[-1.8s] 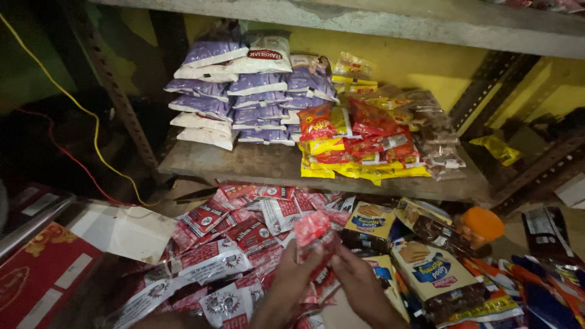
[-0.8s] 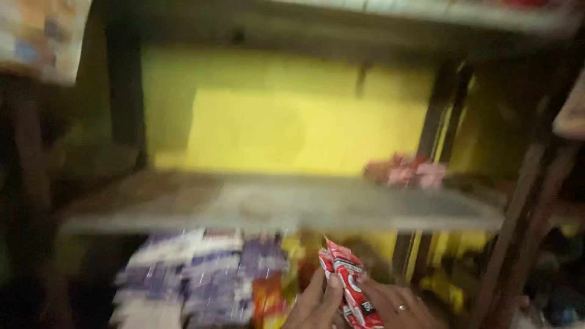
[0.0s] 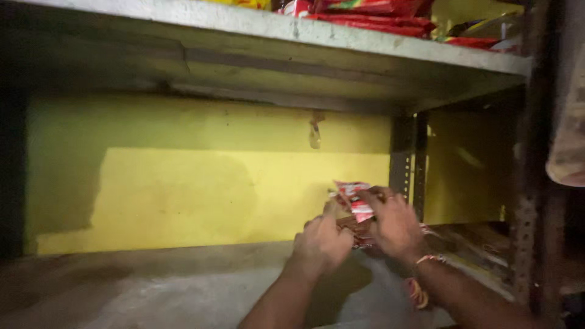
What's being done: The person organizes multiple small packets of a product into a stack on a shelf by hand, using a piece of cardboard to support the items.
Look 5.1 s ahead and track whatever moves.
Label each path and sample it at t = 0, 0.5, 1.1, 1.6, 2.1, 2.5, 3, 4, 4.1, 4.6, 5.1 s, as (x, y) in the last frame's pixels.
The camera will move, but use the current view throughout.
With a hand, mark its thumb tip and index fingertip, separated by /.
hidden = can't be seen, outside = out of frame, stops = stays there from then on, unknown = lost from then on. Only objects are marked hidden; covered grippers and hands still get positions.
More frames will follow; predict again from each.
bunch of red packets: (356, 201) (354, 217) (353, 217) (354, 214) (347, 213) stops
left hand: (344, 230)/(326, 202) (353, 233)/(343, 212) (357, 239)/(342, 212) (357, 242)/(339, 216) (346, 245)/(335, 228) outside outside outside outside outside outside
right hand: (371, 224)/(358, 189) (362, 232)/(358, 210) (359, 237)/(358, 210) (358, 235)/(354, 210) (369, 222)/(366, 207) outside outside outside outside outside outside

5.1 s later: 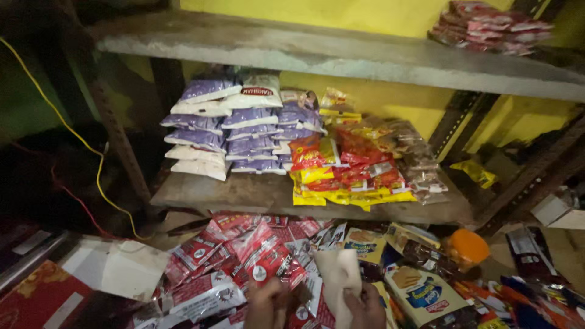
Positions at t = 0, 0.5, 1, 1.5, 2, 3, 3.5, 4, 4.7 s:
beige cloth: (340, 279) (304, 252) (308, 279) (312, 291) (325, 284) (342, 277) (339, 272) (336, 273) (335, 276)
bunch of red packets: (270, 260) (284, 277) (291, 287) (298, 298) (306, 309) (304, 279) (287, 266) (299, 260) (290, 263)
left hand: (276, 275)/(272, 250) (275, 265)/(293, 257) (277, 276)/(304, 260) (294, 276)/(304, 258) (300, 280)/(324, 276) (279, 258)/(311, 259) (278, 253)/(280, 249) (317, 307)/(296, 266) (283, 265)/(278, 247)
right hand: (349, 290)/(355, 282) (302, 262)/(315, 238) (293, 294)/(303, 261) (298, 291)/(308, 258) (309, 254)/(316, 238) (344, 272)/(352, 254) stops

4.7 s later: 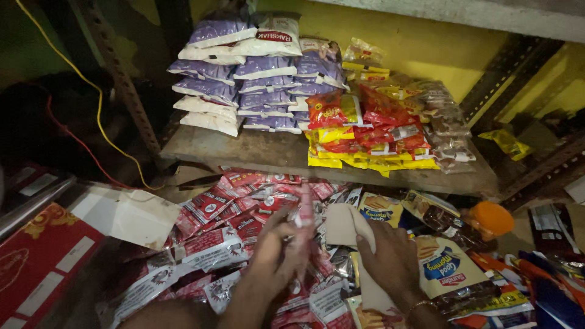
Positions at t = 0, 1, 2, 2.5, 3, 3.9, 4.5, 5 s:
beige cloth: (356, 245) (348, 240) (355, 242) (374, 249) stops
bunch of red packets: (304, 228) (329, 274) (303, 210) (318, 222) (352, 222) (351, 231) (326, 233) (317, 239)
left hand: (298, 230)/(292, 212) (325, 236)/(345, 251) (301, 219)/(293, 218) (309, 238)/(304, 231) (305, 236)/(300, 225) (282, 214)/(277, 206) (296, 217)/(293, 205) (300, 233)/(296, 218)
right hand: (360, 241)/(369, 222) (356, 217)/(355, 212) (369, 235)/(384, 223) (324, 247)/(325, 236) (358, 228)/(351, 220) (360, 234)/(356, 223) (345, 245)/(334, 245) (335, 248)/(327, 243)

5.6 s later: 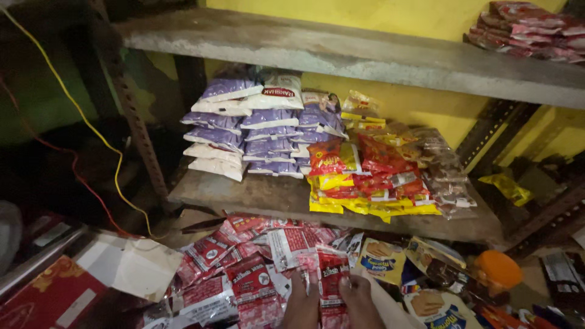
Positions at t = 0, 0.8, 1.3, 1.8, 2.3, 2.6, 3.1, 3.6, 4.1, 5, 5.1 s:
bunch of red packets: (331, 285) (329, 283) (321, 285) (319, 284) (321, 289) (321, 260) (532, 123) outside outside (581, 57) (581, 57)
left hand: (319, 280)/(305, 266) (323, 286)/(322, 265) (311, 271)/(311, 268) (314, 273)/(307, 272) (317, 279)/(307, 278) (303, 251)/(308, 253) (512, 111)/(499, 101) outside outside/(576, 15) outside (521, 232)/(525, 177)
right hand: (346, 278)/(345, 273) (338, 292)/(332, 284) (328, 299)/(331, 284) (339, 274)/(334, 282) (340, 277)/(329, 285) (346, 262)/(341, 265) (579, 129)/(551, 130) outside outside (576, 128)/outside (489, 200)/(526, 156)

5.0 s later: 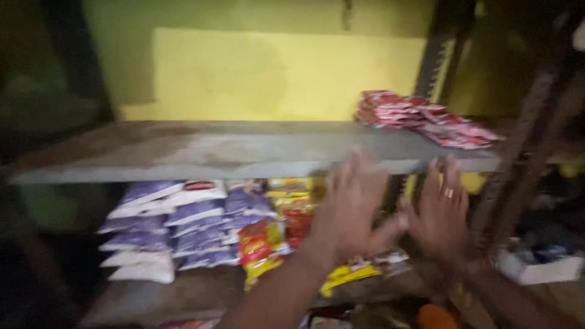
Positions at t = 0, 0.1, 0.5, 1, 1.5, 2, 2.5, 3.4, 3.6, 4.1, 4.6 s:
left hand: (401, 225)/(378, 173) (358, 313)/(352, 262) outside outside outside outside outside outside outside outside outside
right hand: (396, 205)/(432, 166) (358, 275)/(373, 231) outside outside outside outside outside outside outside outside outside

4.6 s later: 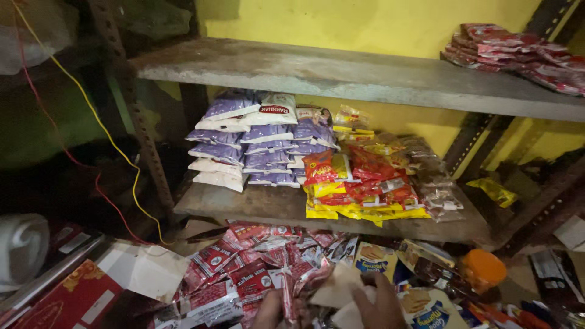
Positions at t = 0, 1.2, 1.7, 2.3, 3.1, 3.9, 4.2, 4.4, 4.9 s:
beige cloth: (340, 294) (361, 318) outside (316, 297) (328, 303) (352, 305) outside stops
bunch of red packets: (289, 297) (292, 292) (308, 285) (300, 278) (316, 315) (313, 301) (311, 302) (323, 292) (325, 291)
left hand: (292, 286)/(302, 292) (287, 276)/(286, 269) (299, 271)/(317, 275) (306, 279)/(328, 276) (321, 292)/(344, 295) (296, 274)/(311, 275) (289, 276)/(308, 289) (292, 274)/(300, 291) (318, 289)/(312, 271)
right hand: (351, 291)/(365, 273) (351, 263)/(355, 265) (317, 285)/(328, 289) (312, 278)/(317, 253) (325, 274)/(326, 255) (345, 279)/(350, 277) (312, 296)/(309, 289) (335, 287)/(327, 283) (331, 288)/(326, 277)

